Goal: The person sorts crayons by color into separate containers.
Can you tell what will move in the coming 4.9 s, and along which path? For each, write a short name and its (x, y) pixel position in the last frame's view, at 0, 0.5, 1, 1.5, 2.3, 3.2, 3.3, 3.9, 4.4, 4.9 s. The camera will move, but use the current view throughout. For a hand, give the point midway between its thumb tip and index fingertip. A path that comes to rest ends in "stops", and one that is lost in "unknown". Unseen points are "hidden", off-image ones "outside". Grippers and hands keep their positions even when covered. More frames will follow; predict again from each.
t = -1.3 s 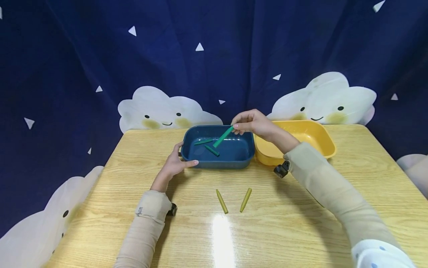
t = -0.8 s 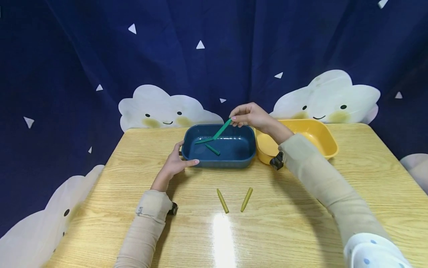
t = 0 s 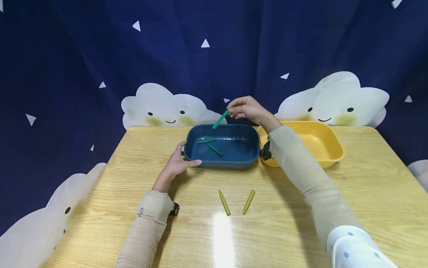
green crayon: (221, 119) (212, 119) (207, 131) (208, 139) (212, 143) stops
right hand: (230, 110) (220, 111) (215, 123) (216, 131) (220, 129) (231, 132) (234, 132) (256, 136) (279, 145) (305, 151)

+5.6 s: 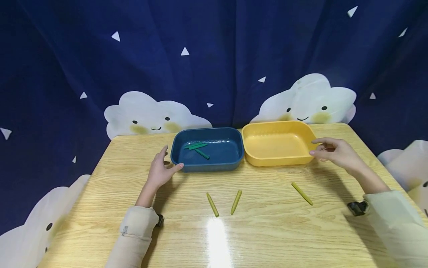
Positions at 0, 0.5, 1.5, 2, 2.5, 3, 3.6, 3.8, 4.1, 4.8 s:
yellow crayon: (213, 205) (213, 205) (213, 205) (213, 205) (213, 205) (211, 206) (215, 201) (220, 195) (226, 184) (244, 158)
left hand: (177, 155) (188, 164) (217, 189) (214, 192) (211, 196) (207, 200) (209, 196) (213, 190) (219, 180) (237, 155)
right hand: (313, 148) (319, 141) (314, 141) stops

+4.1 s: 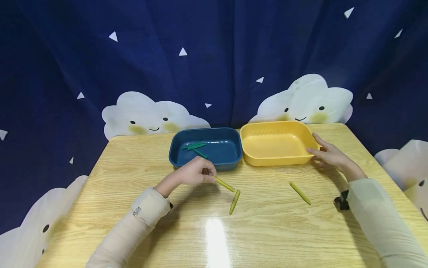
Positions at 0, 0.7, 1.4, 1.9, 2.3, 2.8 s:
yellow crayon: (224, 184) (243, 158) (261, 134) (273, 127) (282, 121) (277, 114)
left hand: (217, 180) (235, 156) (251, 134) (264, 125) (273, 119) (270, 110)

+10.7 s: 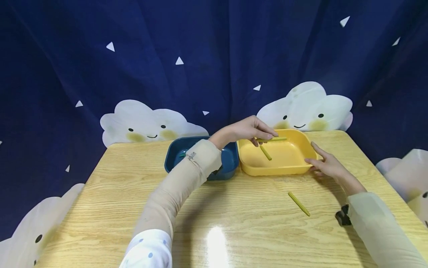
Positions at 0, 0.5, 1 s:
yellow crayon: (274, 139) (274, 130) (277, 128)
left hand: (276, 137) (276, 128) (279, 125)

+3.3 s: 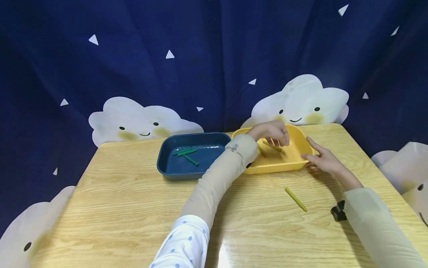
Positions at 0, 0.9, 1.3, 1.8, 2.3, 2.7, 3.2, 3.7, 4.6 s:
yellow crayon: (296, 199) (296, 199) (296, 199) (296, 199) (296, 200) (294, 200) (297, 185) (299, 147) (289, 118)
left hand: (289, 145) (299, 166) (300, 176) (295, 189) (286, 193) (285, 191) (290, 174) (291, 138) (280, 116)

